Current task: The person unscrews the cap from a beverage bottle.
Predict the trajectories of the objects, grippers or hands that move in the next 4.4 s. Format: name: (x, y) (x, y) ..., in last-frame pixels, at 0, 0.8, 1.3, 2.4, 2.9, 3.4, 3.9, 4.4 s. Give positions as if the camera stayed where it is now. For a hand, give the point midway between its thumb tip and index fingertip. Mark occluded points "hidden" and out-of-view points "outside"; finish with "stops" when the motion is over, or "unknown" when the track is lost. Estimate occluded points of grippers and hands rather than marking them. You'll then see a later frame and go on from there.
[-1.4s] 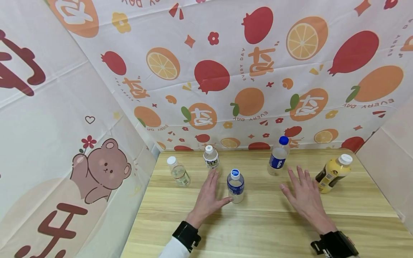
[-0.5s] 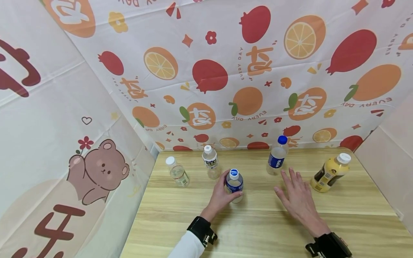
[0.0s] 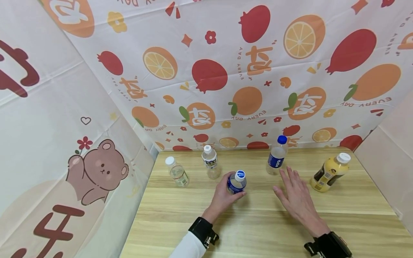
clear bottle with blue label and white neck ring: (236, 185) (241, 187) (241, 190) stops
white bottle cap with blue logo: (240, 175) (253, 180) (258, 182) (259, 184) stops
left hand: (239, 185) (244, 189) (246, 192) (248, 194) (249, 195) (249, 195) stops
right hand: (279, 181) (263, 177) (257, 182) (256, 186) (256, 186) (256, 188) (257, 189) (260, 186)

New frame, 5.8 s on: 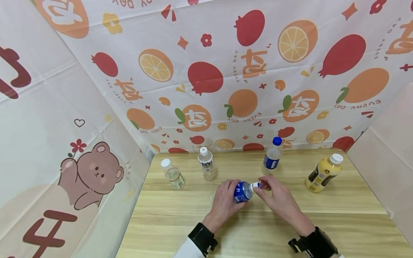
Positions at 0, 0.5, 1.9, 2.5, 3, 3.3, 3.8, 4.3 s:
white bottle cap with blue logo: (257, 186) (258, 187) (258, 186) (258, 187) (265, 186) (274, 191) (277, 197) (276, 201)
right hand: (256, 187) (255, 189) (255, 188) (256, 189) (263, 189) (272, 193) (276, 201) (275, 207)

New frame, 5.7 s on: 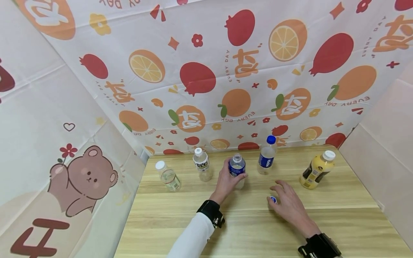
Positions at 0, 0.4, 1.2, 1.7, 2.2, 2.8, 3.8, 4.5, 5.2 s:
clear Pepsi bottle with blue label: (267, 156) (267, 156) (267, 156) (267, 156) (266, 156) (266, 156) (275, 160) (271, 175) (255, 179)
solid blue bottle cap: (271, 140) (271, 140) (271, 140) (271, 140) (271, 140) (271, 140) (283, 144) (289, 157) (274, 160)
left hand: (239, 167) (238, 168) (222, 181) (211, 190) (205, 196) (204, 197) (209, 197) (226, 192) (245, 187)
right hand: (271, 197) (272, 196) (281, 169) (276, 151) (273, 148) (271, 147) (281, 153) (282, 167) (266, 171)

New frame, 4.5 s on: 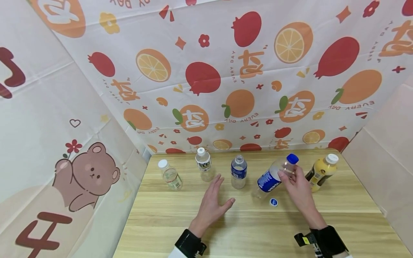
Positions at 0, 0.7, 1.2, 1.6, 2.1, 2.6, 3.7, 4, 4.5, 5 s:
clear Pepsi bottle with blue label: (274, 176) (257, 180) (251, 181) (248, 184) (241, 189) (239, 193) stops
solid blue bottle cap: (292, 158) (277, 161) (267, 165) (265, 169) (260, 176) (258, 182) stops
left hand: (227, 192) (247, 188) (250, 185) (248, 187) (240, 193) (237, 195) (237, 199) stops
right hand: (285, 169) (268, 173) (258, 176) (255, 179) (261, 176) (257, 181) stops

